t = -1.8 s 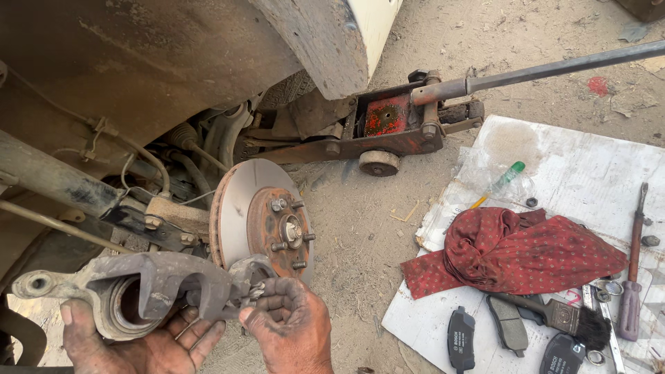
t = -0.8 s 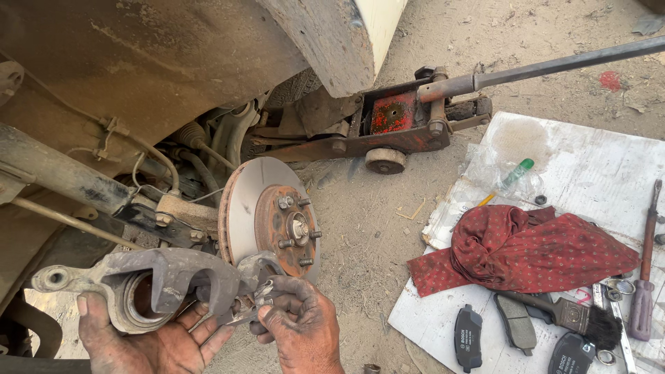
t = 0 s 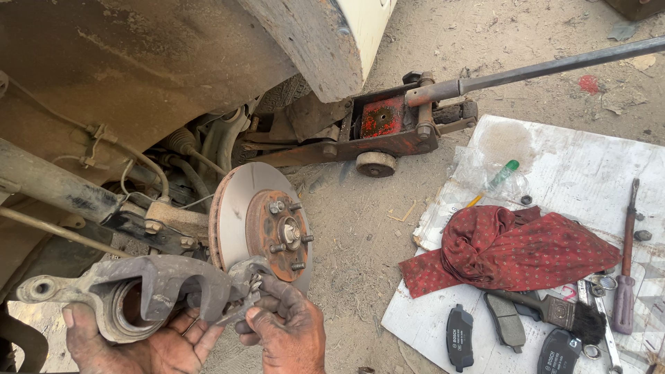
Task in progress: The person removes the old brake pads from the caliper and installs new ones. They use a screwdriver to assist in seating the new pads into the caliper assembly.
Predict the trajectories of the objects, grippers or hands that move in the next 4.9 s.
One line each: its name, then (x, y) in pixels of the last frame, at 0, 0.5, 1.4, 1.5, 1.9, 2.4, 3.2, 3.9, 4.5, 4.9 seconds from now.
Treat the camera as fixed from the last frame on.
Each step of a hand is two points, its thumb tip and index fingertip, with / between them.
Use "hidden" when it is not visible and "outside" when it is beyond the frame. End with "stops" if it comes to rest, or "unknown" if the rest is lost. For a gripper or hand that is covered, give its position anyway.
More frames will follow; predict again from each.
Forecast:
grey metal brake caliper: (149, 293) (147, 293) (155, 284) (158, 284) (171, 282) (170, 277) (174, 277) (175, 277) (166, 279) (171, 277)
thin metal retaining clip: (245, 296) (244, 311) (248, 306) (258, 301) (246, 318) (229, 319) (239, 306) (252, 307) (247, 297) (241, 303)
left hand: (74, 299)/(155, 279) (73, 302)/(154, 282) (76, 296)/(165, 269) (78, 294)/(181, 276) (79, 291)/(198, 272) (80, 286)/(197, 280) (81, 289)/(185, 276) (84, 287)/(193, 282) (74, 287)/(180, 275) (88, 289)/(189, 281)
right hand: (257, 311)/(266, 288) (262, 321)/(271, 292) (263, 316)/(270, 285) (264, 315)/(266, 286) (257, 321)/(268, 281) (265, 320)/(245, 313) (271, 302)/(275, 289) (277, 303)/(291, 280) (266, 295)/(275, 280) (261, 298)/(272, 288)

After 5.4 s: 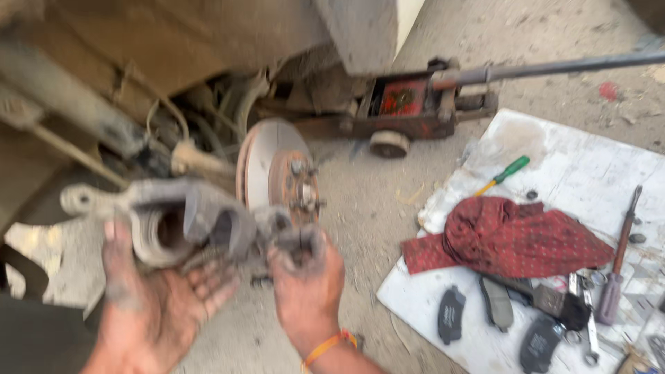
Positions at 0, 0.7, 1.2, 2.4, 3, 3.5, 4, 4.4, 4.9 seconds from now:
grey metal brake caliper: (185, 218) (188, 226) (185, 222) (197, 208) (212, 201) (198, 204) (200, 206) (175, 215) (176, 206)
left hand: (109, 223)/(204, 244) (97, 225)/(183, 221) (100, 221)/(201, 231) (94, 222)/(203, 219) (108, 230)/(198, 223) (72, 227)/(176, 223) (88, 229)/(183, 228) (70, 234)/(177, 224) (77, 232)/(187, 230)
right hand: (273, 255)/(284, 245) (281, 233)/(295, 228) (285, 244)/(295, 229) (291, 211)/(283, 213) (287, 204)/(277, 214) (277, 201)/(275, 206) (270, 206)/(266, 214) (276, 227)/(274, 229) (271, 228)/(268, 225)

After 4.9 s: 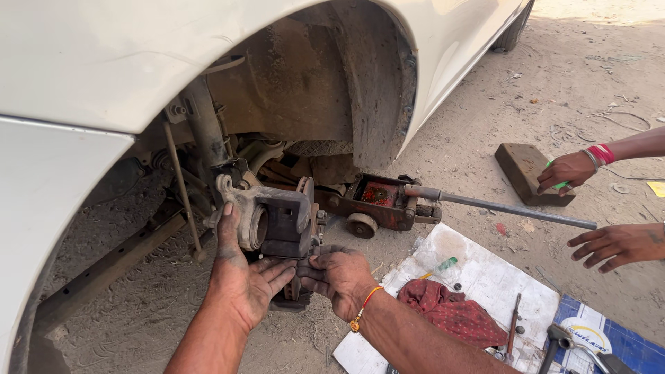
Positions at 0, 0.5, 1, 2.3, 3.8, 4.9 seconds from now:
grey metal brake caliper: (270, 218) (265, 222) (271, 222) (245, 232) (259, 229) (266, 228)
red patterned cloth: (447, 312) (447, 312) (447, 312) (434, 264) (422, 275) (422, 275)
dark brake pad: (430, 368) (430, 368) (430, 368) (430, 368) (430, 368) (432, 347)
left hand: (225, 211)/(246, 242) (218, 211)/(239, 235) (224, 210)/(244, 236) (206, 238)/(238, 280) (238, 230)/(246, 237) (237, 234)/(238, 242)
right hand: (315, 257)/(311, 255) (347, 264)/(339, 265) (341, 263)/(339, 257) (460, 225)/(471, 232) (499, 324)/(492, 301) (423, 361)/(434, 331)

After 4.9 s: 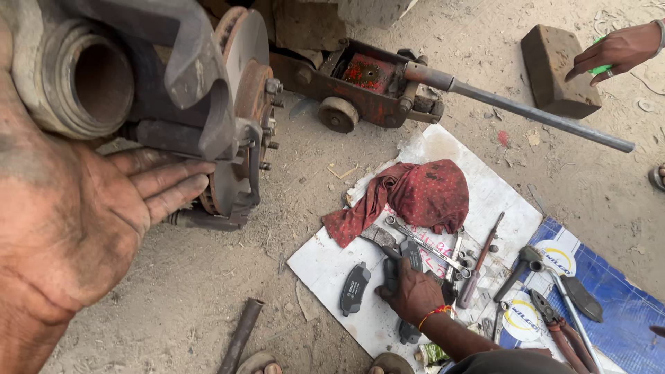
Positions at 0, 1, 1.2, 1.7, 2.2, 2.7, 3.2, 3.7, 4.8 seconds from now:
grey metal brake caliper: (130, 78) (119, 62) (138, 53) (152, 52) (127, 90) (122, 93) (126, 78) (113, 67) (128, 69)
dark brake pad: (392, 275) (332, 245) (295, 244) (298, 283) (347, 246) (333, 270) stops
dark brake pad: (409, 329) (409, 329) (409, 329) (409, 329) (409, 329) (409, 329) (401, 332) (371, 288) (398, 319)
black paintbrush: (436, 283) (436, 283) (436, 283) (436, 283) (436, 283) (435, 273) (451, 280) stops
left hand: outside/(90, 104) outside/(58, 59) outside/(93, 75) outside/(113, 70) outside/(74, 78) (25, 89)/(141, 112) outside/(71, 101) outside/(48, 67) outside/(41, 72)
right hand: (379, 290)/(397, 259) (334, 233)/(327, 224) (318, 246)/(302, 224) (305, 281)/(295, 261) (351, 241)/(351, 221) (429, 291)/(405, 278) (413, 330)/(416, 311) (370, 289)/(374, 270) (400, 299)/(403, 278)

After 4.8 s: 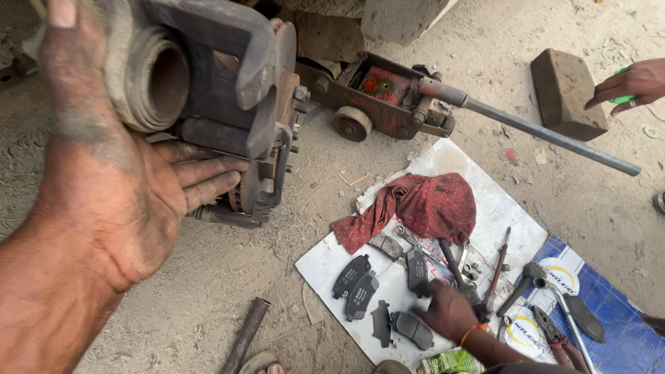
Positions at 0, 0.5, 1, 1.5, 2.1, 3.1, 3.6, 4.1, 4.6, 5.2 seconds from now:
grey metal brake caliper: (197, 73) (189, 74) (187, 68) (192, 67) (183, 69) (187, 70) (177, 68) (190, 104) (178, 61) (187, 62)
dark brake pad: (417, 270) (421, 266) (419, 280) (408, 286) (411, 302) (366, 268) (355, 272) stops
green grease tube: (451, 363) (451, 363) (451, 363) (451, 363) (451, 363) (451, 363) (451, 363) (451, 363) (447, 363) (409, 313)
left hand: (71, 28)/(116, 72) (79, 39)/(130, 83) (60, 20)/(121, 66) (52, 25)/(108, 67) (42, 18)/(87, 65) (51, 32)/(110, 79) (23, 20)/(111, 69) (60, 61)/(164, 103) outside/(123, 50) (26, 6)/(129, 60)
right hand: (412, 308)/(416, 287) (414, 286)/(427, 272) (408, 286)/(412, 272) (413, 290)/(410, 278) (417, 313)/(408, 287) (365, 285)/(380, 258) (387, 298)/(399, 264) outside/(477, 359) (437, 347)/(439, 331) (395, 295)/(404, 288)

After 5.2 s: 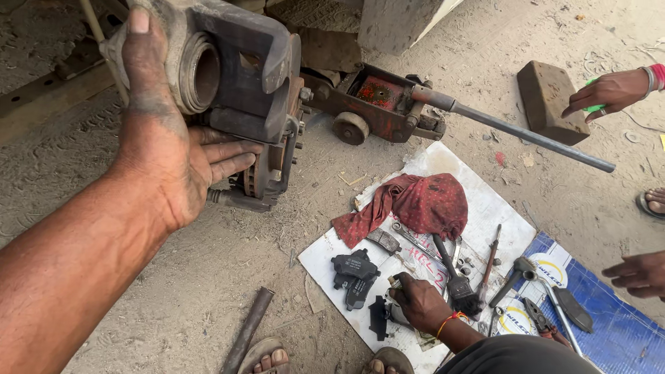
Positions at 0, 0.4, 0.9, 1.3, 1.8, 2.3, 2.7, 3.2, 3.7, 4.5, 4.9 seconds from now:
grey metal brake caliper: (226, 71) (234, 72) (238, 73) (235, 74) (236, 74) (245, 101) (243, 99) (244, 90) (238, 88) (241, 74) (237, 73)
green grease tube: (403, 293) (387, 289) (380, 285) (391, 297) (396, 296) (381, 295) (381, 287) (384, 284) (403, 280) (409, 274) (412, 245)
left hand: (134, 27)/(175, 69) (137, 37)/(188, 73) (150, 43)/(202, 77) (143, 44)/(205, 78) (140, 44)/(204, 81) (162, 69)/(235, 97) (161, 68)/(234, 95) (155, 53)/(219, 89) (143, 48)/(210, 84) (149, 41)/(202, 76) (152, 35)/(190, 74)
right hand: (392, 291)/(401, 285) (392, 287)/(397, 278) (389, 287)/(392, 276) (402, 292)/(398, 270) (407, 287)/(412, 286) (403, 288)/(405, 281) (404, 282)/(406, 277) (405, 284)/(405, 276) (420, 281)/(419, 273) (418, 279)/(422, 277) (417, 250)/(421, 248)

